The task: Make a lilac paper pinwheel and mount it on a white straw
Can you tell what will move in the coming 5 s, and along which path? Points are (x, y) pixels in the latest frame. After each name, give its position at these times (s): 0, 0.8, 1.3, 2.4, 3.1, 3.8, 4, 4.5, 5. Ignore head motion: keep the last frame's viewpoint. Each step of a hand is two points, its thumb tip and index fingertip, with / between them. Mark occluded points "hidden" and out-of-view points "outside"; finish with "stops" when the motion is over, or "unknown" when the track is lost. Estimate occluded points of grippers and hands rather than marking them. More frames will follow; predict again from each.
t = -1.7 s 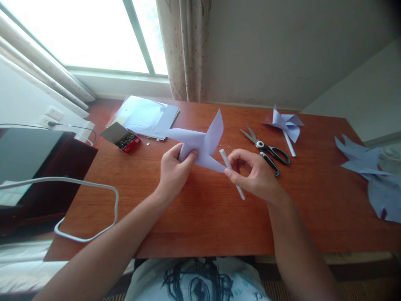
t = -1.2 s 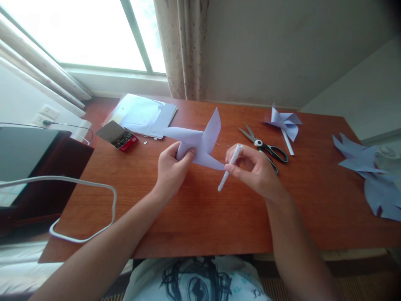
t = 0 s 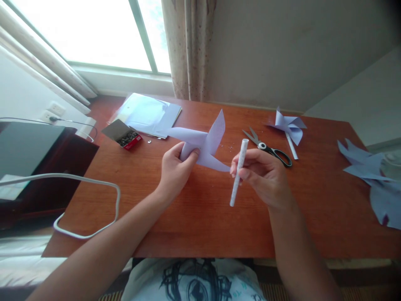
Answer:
lilac paper pinwheel: (202, 145) (201, 145) (200, 145) (200, 146) (201, 148) (219, 141) (226, 139) (230, 124) (214, 125)
white straw: (239, 172) (210, 181) (209, 180) (213, 168) (213, 165) (221, 178) (225, 175) (221, 162) (213, 163)
left hand: (198, 151)/(195, 159) (201, 156)/(199, 163) (199, 156)/(197, 164) (200, 159)/(196, 169) (202, 161)/(198, 169) (188, 147)/(198, 149) (195, 147)/(197, 157) (222, 179)/(219, 184) (188, 155)/(194, 139)
right hand: (236, 172)/(234, 162) (208, 171)/(206, 169) (204, 173)/(207, 170) (212, 170)/(210, 169) (214, 169)/(211, 167) (221, 160)/(218, 158) (224, 160)/(224, 164) (221, 158)/(219, 157) (211, 164)/(208, 166)

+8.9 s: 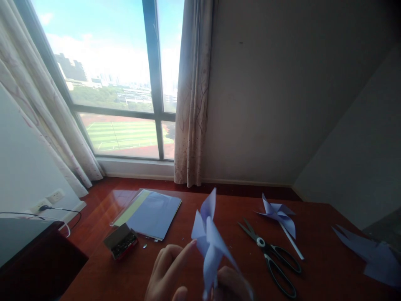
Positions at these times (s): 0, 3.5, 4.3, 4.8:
lilac paper pinwheel: hidden (217, 233) (211, 233) (207, 233)

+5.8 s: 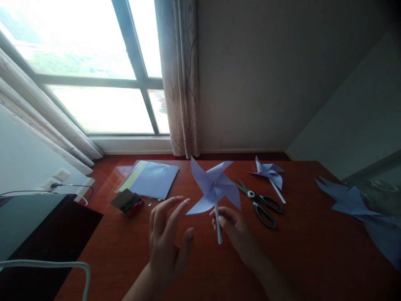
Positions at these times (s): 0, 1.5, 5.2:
lilac paper pinwheel: (214, 186) (316, 236) (323, 243)
white straw: (217, 217) (337, 270) (351, 285)
left hand: (188, 224)/(189, 201) (207, 224)/(211, 214) unknown
right hand: (215, 216)/(211, 218) (344, 279)/(337, 269) outside

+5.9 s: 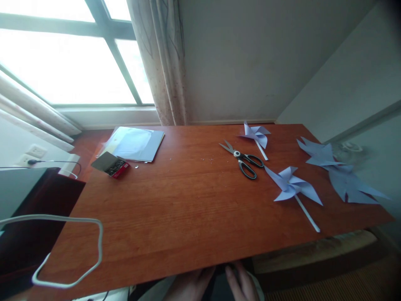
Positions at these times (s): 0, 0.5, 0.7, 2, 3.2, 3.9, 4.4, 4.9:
black smartphone: (219, 286) (242, 298) (240, 294) (237, 285) stops
left hand: (203, 296)/(220, 263) outside/(230, 296) outside/(234, 292) outside/(229, 273) outside/(231, 273) outside/(230, 270) outside/(229, 272) outside/(230, 274)

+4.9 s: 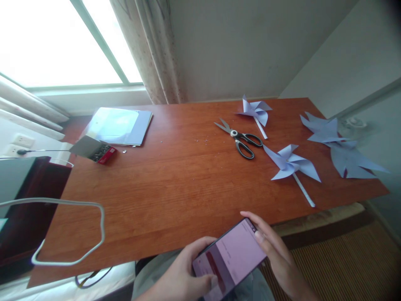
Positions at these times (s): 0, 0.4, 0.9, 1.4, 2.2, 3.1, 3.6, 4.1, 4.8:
black smartphone: (229, 259) (230, 258) (229, 258) (226, 250) (226, 253) stops
left hand: (223, 284)/(223, 248) (224, 285)/(223, 250) (223, 281)/(224, 247) (222, 272)/(218, 235) (220, 269)/(217, 238) (219, 265)/(215, 238) (220, 265)/(216, 238) (218, 262)/(216, 238) (219, 262)/(218, 238)
right hand: (256, 230)/(243, 214) (250, 237)/(243, 213) (257, 230)/(244, 211) (243, 249)/(250, 213) (257, 228)/(248, 215) stops

